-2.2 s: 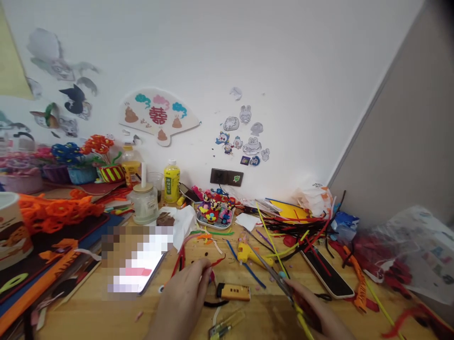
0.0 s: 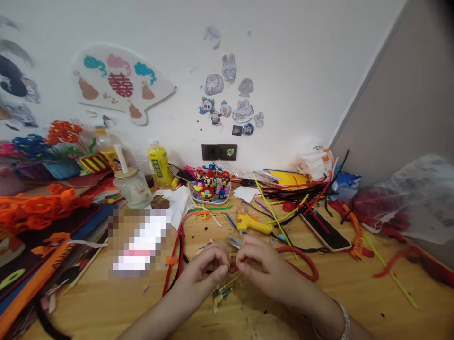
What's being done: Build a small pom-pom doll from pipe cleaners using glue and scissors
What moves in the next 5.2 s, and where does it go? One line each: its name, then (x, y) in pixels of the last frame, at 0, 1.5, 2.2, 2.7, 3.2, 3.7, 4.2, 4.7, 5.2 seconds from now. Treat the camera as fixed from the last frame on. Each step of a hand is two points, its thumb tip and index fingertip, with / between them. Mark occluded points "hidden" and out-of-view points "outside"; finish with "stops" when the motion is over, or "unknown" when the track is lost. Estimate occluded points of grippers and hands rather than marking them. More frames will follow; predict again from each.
small pom-pom doll with magenta hat: hidden (209, 249) (216, 250) (223, 262) (223, 259) (223, 260) (223, 261) (220, 254) (204, 234)
short red pipe cleaner: (233, 265) (236, 260) (234, 262) (235, 262) (235, 262) (236, 262) (236, 263) (235, 254) (218, 230)
left hand: (230, 265)/(228, 273) (209, 246)/(209, 249) (224, 251)/(222, 237) (228, 258)/(230, 238) (230, 271)/(233, 237) (232, 274)/(234, 239) (230, 273)/(234, 241) (230, 263)/(229, 236) (213, 241)/(208, 219)
right hand: (237, 263)/(238, 274) (236, 261)/(234, 268) (231, 264)/(229, 272) (231, 264)/(232, 272) (233, 263)/(230, 270) (233, 264)/(232, 272) (234, 265)/(232, 272) (237, 252)/(235, 253) (287, 274)/(273, 248)

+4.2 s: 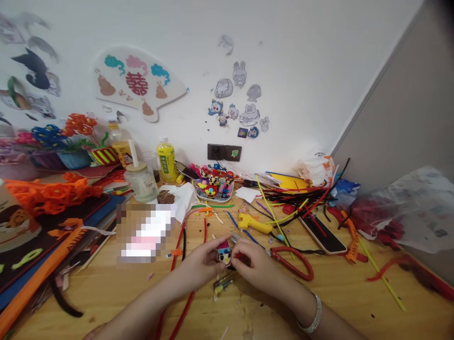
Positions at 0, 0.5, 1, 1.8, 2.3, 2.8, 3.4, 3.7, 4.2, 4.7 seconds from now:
scissors with red and yellow handles: (265, 257) (265, 257) (266, 259) (259, 243) (249, 246) (248, 250) (246, 252) (252, 244) (245, 252) (251, 253)
small pom-pom doll with magenta hat: (224, 254) (222, 247) (208, 227) (194, 221) (203, 226) (205, 228) (204, 230) (207, 230) (208, 230) (214, 236)
short red pipe cleaner: (236, 257) (236, 248) (221, 225) (210, 214) (219, 220) (224, 230) (223, 227) hidden hidden hidden
left hand: (231, 265)/(235, 236) (232, 256)/(231, 231) (217, 234)/(213, 214) (205, 226)/(197, 207) (213, 235)/(208, 213) (217, 238)/(212, 216) (216, 232)/(210, 218) (215, 230)/(211, 217) (216, 233)/(210, 218) (220, 243)/(218, 224)
right hand: (235, 259)/(232, 265) (238, 247)/(236, 247) (283, 272)/(271, 247) (262, 271)/(255, 237) (248, 276)/(244, 243) (246, 271)/(245, 245) (242, 264)/(244, 252) (247, 253)/(248, 241) (260, 264)/(248, 251) (233, 253)/(226, 248)

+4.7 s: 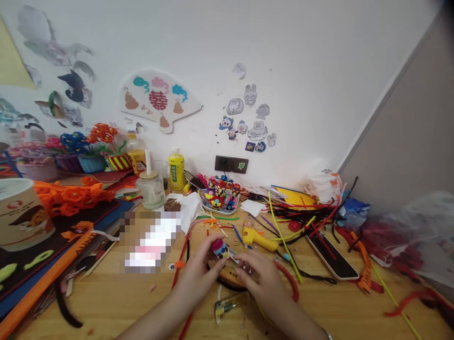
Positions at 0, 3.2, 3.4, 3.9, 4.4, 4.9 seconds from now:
small pom-pom doll with magenta hat: (220, 249) (214, 242) (216, 243) (219, 249) (225, 258) (226, 258)
translucent yellow lighter: (230, 304) (230, 304) (226, 307) (246, 266) (247, 269) (248, 272)
left hand: (226, 257)/(225, 237) (222, 247)/(216, 231) (222, 250)/(219, 233) (223, 257)/(223, 240) (229, 267)/(229, 245) (230, 267)/(230, 247)
right hand: (239, 270)/(231, 264) (167, 333)/(159, 325) (227, 310)/(220, 300) (246, 271)/(241, 268) (245, 264)/(248, 281) (248, 270)/(254, 283)

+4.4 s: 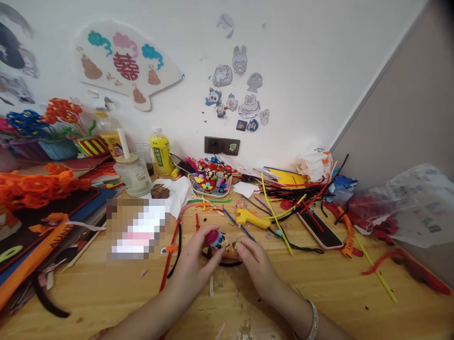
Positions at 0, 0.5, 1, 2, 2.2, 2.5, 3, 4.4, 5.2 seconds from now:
left hand: (221, 248)/(220, 228) (222, 248)/(222, 230) (222, 248)/(222, 229) (222, 248)/(222, 228) (222, 247)/(222, 227) (222, 247)/(222, 227) (223, 242)/(219, 226) (231, 249)/(226, 235) (232, 255)/(229, 233)
right hand: (236, 244)/(240, 259) (240, 249)/(246, 260) (237, 248)/(243, 261) (236, 249)/(241, 262) (236, 250)/(242, 263) (236, 250)/(242, 262) (240, 239)/(242, 246) (230, 251)/(234, 250) (229, 254)/(235, 254)

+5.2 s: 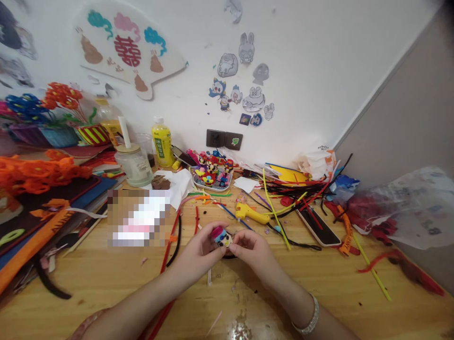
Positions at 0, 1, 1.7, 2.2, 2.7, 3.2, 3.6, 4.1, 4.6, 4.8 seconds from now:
small pom-pom doll with magenta hat: (222, 237) (223, 240) (224, 240) (223, 241) (224, 245) (214, 234) (215, 232) (212, 223) stops
yellow hot glue gun: (250, 213) (250, 213) (250, 213) (250, 213) (250, 213) (250, 213) (247, 212) (260, 209) (258, 223) (258, 222)
left hand: (230, 247)/(228, 226) (222, 247)/(230, 218) (233, 246)/(229, 217) (228, 239)/(227, 218) (225, 240)/(228, 223) (216, 229)/(219, 223) (215, 227)/(218, 218) (211, 219)/(214, 211) (206, 216)/(210, 209) (206, 216)/(211, 209)
right hand: (227, 246)/(233, 247) (225, 251)/(234, 249) (231, 245)/(235, 246) (236, 249)/(231, 251) (232, 251)/(228, 256) (228, 264)/(230, 269) (254, 218)/(251, 203) (259, 217)/(259, 206) (256, 230)/(254, 235) (255, 230)/(254, 234)

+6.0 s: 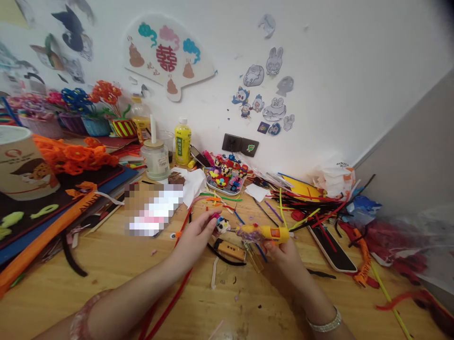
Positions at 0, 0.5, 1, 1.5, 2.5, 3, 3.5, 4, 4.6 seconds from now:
small pom-pom doll with magenta hat: (221, 223) (221, 223) (221, 223) (221, 223) (221, 222) (225, 227) (226, 231) (232, 251) (233, 255)
yellow hot glue gun: (268, 233) (269, 233) (270, 233) (270, 233) (257, 233) stops
left hand: (219, 218)/(222, 211) (218, 217)/(223, 210) (219, 217)/(223, 209) (218, 217)/(222, 210) (218, 216)/(223, 209) (222, 220)/(227, 213) (224, 223)/(230, 217) (234, 240)/(242, 239) (235, 244)/(245, 242)
right hand: (262, 241)/(258, 235) (264, 239)/(262, 240) (265, 239)/(261, 234) (265, 238)/(262, 234) (265, 239)/(260, 227) (237, 280)/(235, 276) (243, 256)/(244, 263) (243, 261)/(241, 266) (243, 265)/(239, 270)

